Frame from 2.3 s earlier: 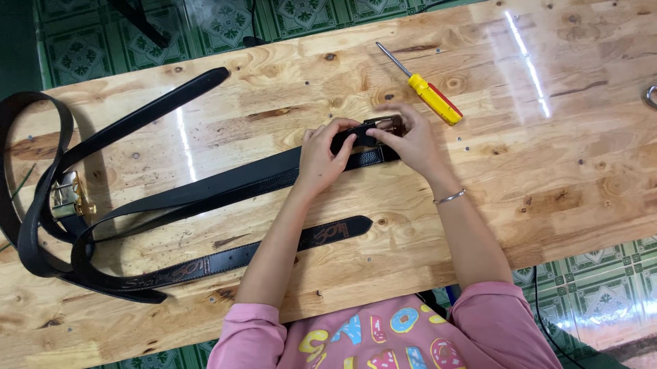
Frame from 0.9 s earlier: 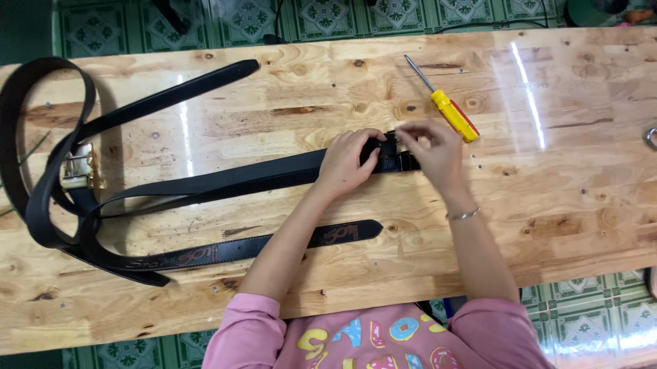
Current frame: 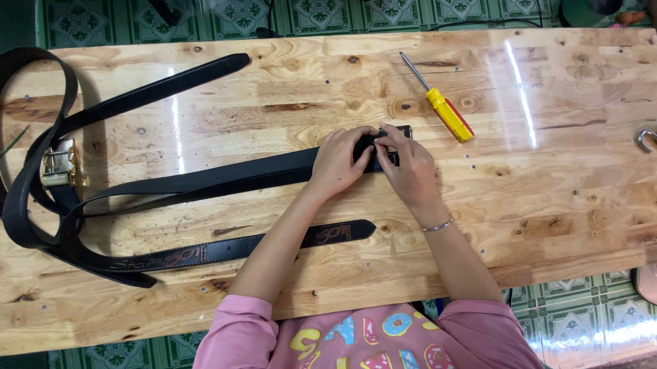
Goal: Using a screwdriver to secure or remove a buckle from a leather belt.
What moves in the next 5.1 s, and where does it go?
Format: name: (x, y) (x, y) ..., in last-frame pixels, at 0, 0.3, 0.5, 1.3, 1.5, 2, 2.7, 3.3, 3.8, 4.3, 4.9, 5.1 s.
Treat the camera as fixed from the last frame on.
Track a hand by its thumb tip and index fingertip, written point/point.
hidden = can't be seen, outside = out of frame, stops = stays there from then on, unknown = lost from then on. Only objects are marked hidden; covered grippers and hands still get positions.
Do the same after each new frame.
left hand: (372, 148)/(375, 131) (371, 148)/(371, 132) (372, 150)/(373, 131) (370, 153)/(375, 131) (370, 152)/(375, 131) (370, 152)/(375, 131) (371, 152)/(376, 131) (370, 153)/(375, 132) (372, 157)/(376, 132) (374, 165)/(377, 133) (369, 149)/(377, 132) (370, 149)/(378, 132)
right hand: (381, 142)/(382, 125) (380, 143)/(371, 129) (379, 146)/(376, 129) (380, 147)/(380, 142) (376, 147)/(377, 142) (375, 147)/(382, 145) (376, 149)/(378, 143) (377, 150)/(377, 140) (376, 147)/(378, 141) (373, 154)/(377, 143) (387, 155)/(384, 147) (387, 155)/(385, 148)

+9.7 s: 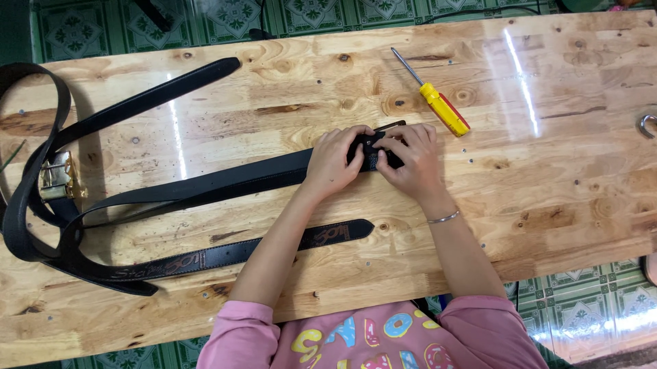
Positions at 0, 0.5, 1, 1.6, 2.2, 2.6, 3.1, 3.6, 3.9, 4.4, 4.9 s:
yellow and red screwdriver: (434, 97) (434, 97) (434, 97) (434, 97) (434, 97) (434, 97) (434, 97) (439, 96) (473, 115) (441, 141) (440, 141)
right hand: (378, 150)/(377, 145) (378, 150)/(376, 144) (377, 151)/(373, 144) (377, 147)/(374, 143) (373, 147)/(373, 143) (371, 145)/(373, 142) (374, 149)/(378, 143) (442, 123)/(454, 107) (517, 124)/(525, 114) (494, 146)/(495, 126) (491, 147)/(492, 125)

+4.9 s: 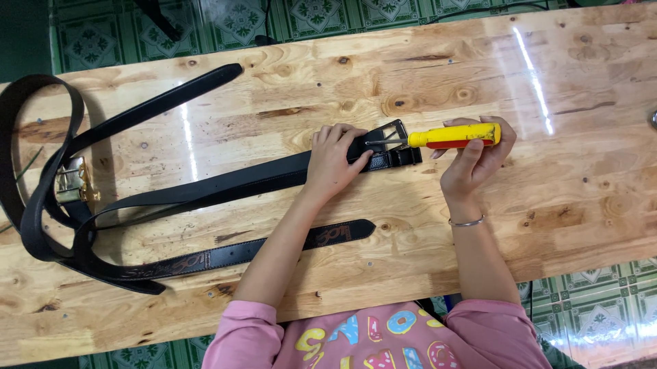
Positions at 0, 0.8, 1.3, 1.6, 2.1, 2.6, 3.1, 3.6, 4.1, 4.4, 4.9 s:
yellow and red screwdriver: (437, 138) (377, 113) (392, 101) (391, 112) (385, 113) (379, 117) (386, 119) (387, 117) (395, 109) (385, 111) (385, 111)
right hand: (486, 142)/(488, 120) (372, 104)/(371, 84) (383, 97)/(401, 43) (384, 102)/(392, 73) (384, 117)/(390, 48) (375, 118)/(368, 63) (375, 105)/(383, 92) (373, 108)/(381, 84) (383, 97)/(422, 97) (365, 103)/(374, 70) (382, 113)/(381, 82)

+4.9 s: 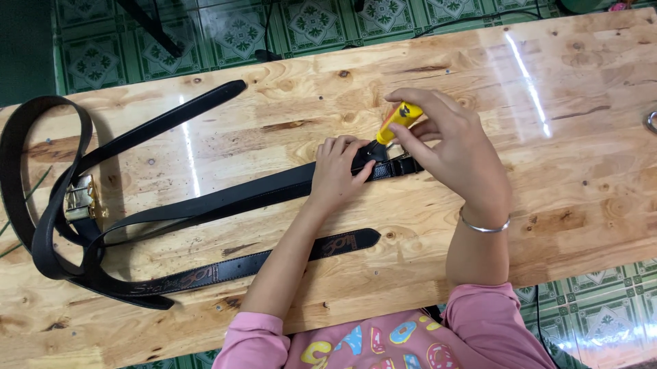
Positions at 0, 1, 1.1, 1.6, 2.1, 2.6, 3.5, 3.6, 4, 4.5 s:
yellow and red screwdriver: (393, 125) (398, 126) (399, 127) (399, 128) (405, 124) (439, 116) (424, 112) (412, 122) (400, 132) (400, 130)
right hand: (392, 129)/(390, 99) (392, 129)/(394, 92) (404, 141)/(400, 83) (409, 140)/(403, 99) (408, 134)/(406, 83) (451, 117)/(448, 77) (434, 122)/(436, 78) (419, 132)/(414, 90) (409, 139)/(395, 101) (413, 137)/(395, 99)

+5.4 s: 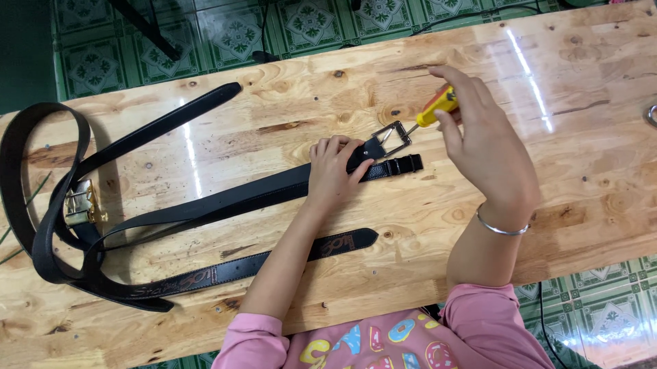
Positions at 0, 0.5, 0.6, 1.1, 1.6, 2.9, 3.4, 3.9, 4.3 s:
yellow and red screwdriver: (433, 111) (444, 117) (445, 120) (444, 117) (389, 135) (441, 115) (427, 144) (439, 134) (437, 118)
right hand: (442, 111)/(432, 71) (458, 119)/(451, 78) (457, 122)/(452, 81) (457, 119)/(454, 81) (398, 140)/(384, 111) (454, 115)/(447, 79) (436, 143)/(427, 112) (451, 138)/(439, 111) (449, 120)/(442, 97)

